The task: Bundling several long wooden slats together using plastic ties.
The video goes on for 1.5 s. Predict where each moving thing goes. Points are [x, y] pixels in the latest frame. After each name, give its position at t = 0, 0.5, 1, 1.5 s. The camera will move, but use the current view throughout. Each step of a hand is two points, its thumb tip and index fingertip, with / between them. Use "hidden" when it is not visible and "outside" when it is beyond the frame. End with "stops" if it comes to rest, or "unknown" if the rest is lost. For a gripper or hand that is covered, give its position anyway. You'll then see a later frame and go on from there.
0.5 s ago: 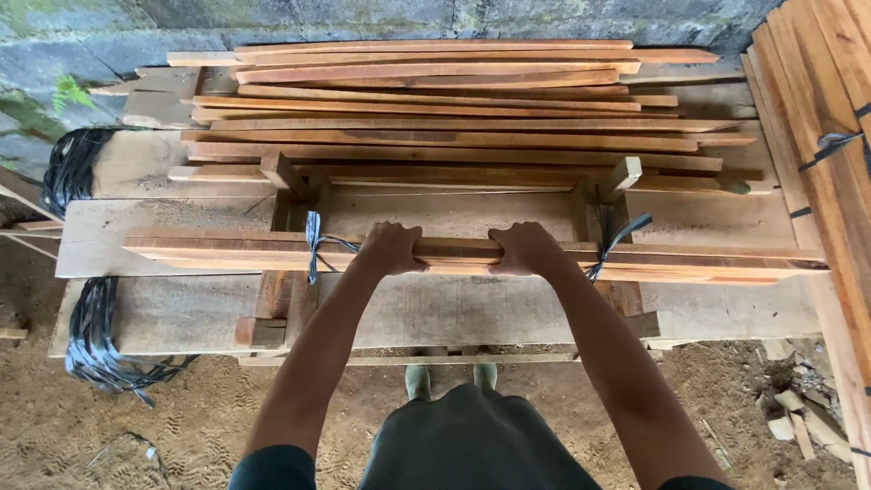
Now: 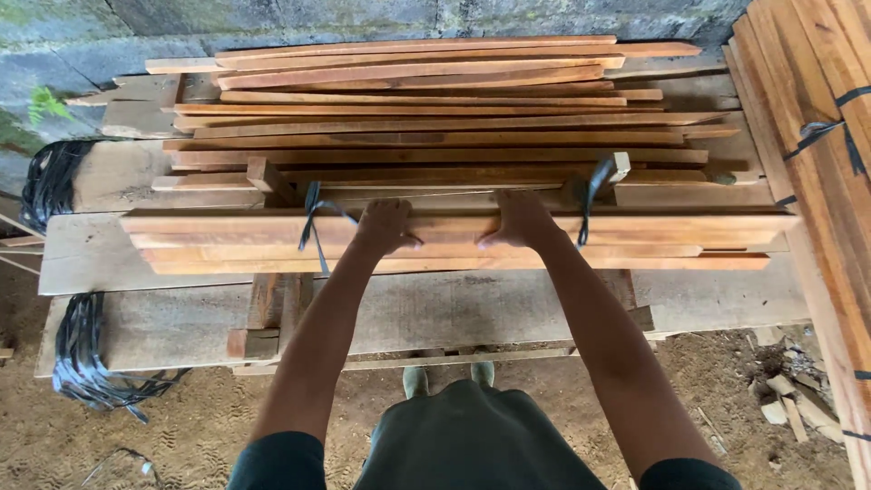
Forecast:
left hand: [417, 245]/[407, 208] [420, 243]/[411, 211] [417, 248]/[407, 218] [402, 263]/[410, 274]
right hand: [483, 245]/[494, 201] [487, 243]/[500, 205] [487, 242]/[501, 206] [496, 195]/[509, 200]

